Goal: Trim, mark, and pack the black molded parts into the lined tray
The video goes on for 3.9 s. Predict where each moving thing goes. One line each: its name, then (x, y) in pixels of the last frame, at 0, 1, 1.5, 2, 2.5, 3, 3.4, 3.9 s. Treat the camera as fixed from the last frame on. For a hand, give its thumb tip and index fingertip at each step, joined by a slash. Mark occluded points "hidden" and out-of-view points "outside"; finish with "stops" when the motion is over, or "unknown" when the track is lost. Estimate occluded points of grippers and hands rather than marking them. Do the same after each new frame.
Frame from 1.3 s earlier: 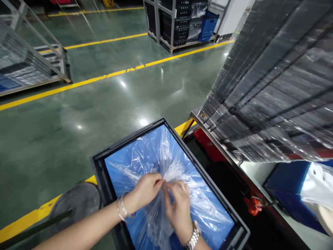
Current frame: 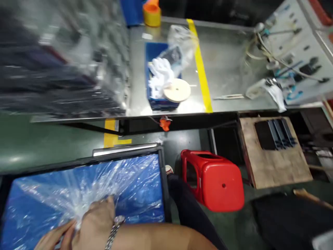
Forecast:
clear plastic tray liner: (86, 205) (56, 219) outside stops
beige label roll: (177, 90) (177, 90) (174, 91) (163, 53) stops
white cloth gloves: (160, 75) (160, 75) (160, 75) (160, 75) (162, 83) (166, 64) (161, 49) (161, 49)
right hand: (69, 242)/(85, 223) (160, 200)/(163, 203) (177, 93)/(178, 96) (168, 82)/(168, 82) (171, 88)/(172, 85) (171, 65)/(172, 66) (170, 58)/(170, 54) (168, 104)/(166, 101)

